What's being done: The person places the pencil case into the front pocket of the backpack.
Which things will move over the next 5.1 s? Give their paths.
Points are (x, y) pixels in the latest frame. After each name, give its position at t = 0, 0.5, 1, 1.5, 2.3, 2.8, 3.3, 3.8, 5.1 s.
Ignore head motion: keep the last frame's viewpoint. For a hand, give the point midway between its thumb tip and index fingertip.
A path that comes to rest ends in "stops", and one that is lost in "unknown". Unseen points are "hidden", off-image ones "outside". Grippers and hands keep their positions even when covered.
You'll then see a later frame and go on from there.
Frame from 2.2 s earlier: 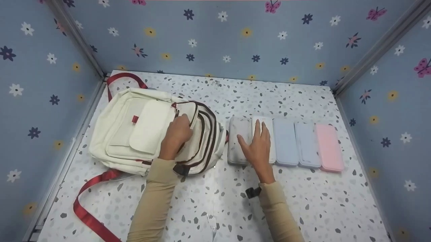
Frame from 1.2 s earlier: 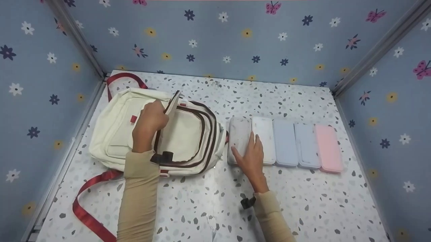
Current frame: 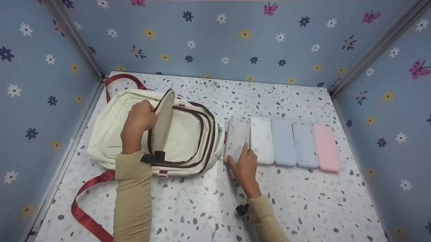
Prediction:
grey pencil case: (237, 141) (237, 140) (237, 140) (239, 139) (241, 134) (241, 129) (232, 128) (219, 131) (194, 138)
right hand: (232, 146) (228, 150) (228, 150) (234, 149) (239, 144) (242, 141) (235, 140) (225, 141) (202, 143)

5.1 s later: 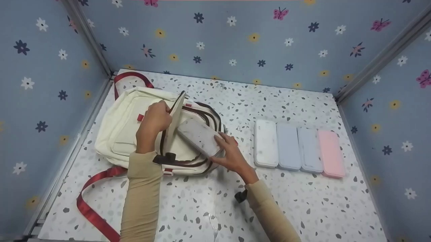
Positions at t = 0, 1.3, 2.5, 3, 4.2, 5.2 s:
grey pencil case: (200, 137) (188, 129) (186, 126) (185, 127) (179, 130) (179, 130)
right hand: (208, 143) (197, 130) (195, 126) (191, 130) (184, 126) (199, 128)

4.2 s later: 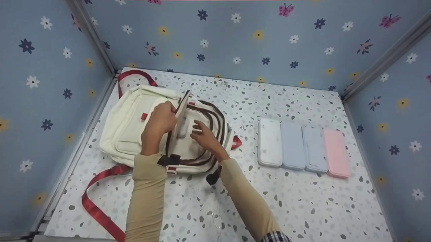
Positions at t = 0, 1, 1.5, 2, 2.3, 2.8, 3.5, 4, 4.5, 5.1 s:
right hand: (188, 124) (203, 126) (218, 131) (235, 140) (245, 142) (261, 149) (265, 153) (261, 152) (263, 152) (265, 151)

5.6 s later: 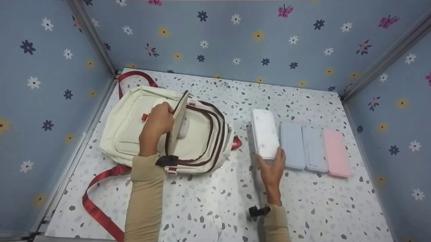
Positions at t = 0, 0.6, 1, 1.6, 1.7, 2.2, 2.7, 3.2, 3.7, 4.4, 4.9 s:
white pencil case: (266, 134) (263, 130) (261, 128) (255, 127) (254, 127) (245, 128) (234, 132) (225, 137) (212, 145) (200, 155) (197, 154)
right hand: (264, 147) (262, 144) (261, 142) (257, 141) (255, 141) (249, 142) (241, 144) (233, 147) (224, 152) (211, 159) (208, 156)

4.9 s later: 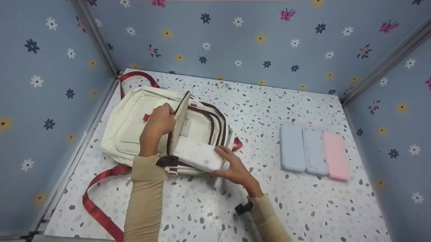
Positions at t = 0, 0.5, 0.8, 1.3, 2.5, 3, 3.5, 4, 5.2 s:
white pencil case: (199, 155) (195, 151) (193, 150) (189, 148) (184, 144) stops
right hand: (209, 157) (206, 152) (203, 150) (197, 147) (185, 142) (185, 140) (185, 138) (184, 137) (206, 130)

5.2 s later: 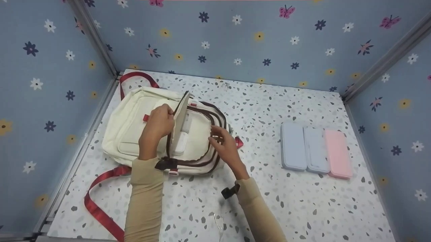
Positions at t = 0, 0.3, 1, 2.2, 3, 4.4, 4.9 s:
light blue pencil case: (294, 146) (294, 146) (294, 146) (294, 146) (292, 145) (293, 141) (287, 135)
right hand: (206, 129) (217, 130) (251, 137) (291, 159) (289, 156) (291, 152) (286, 149)

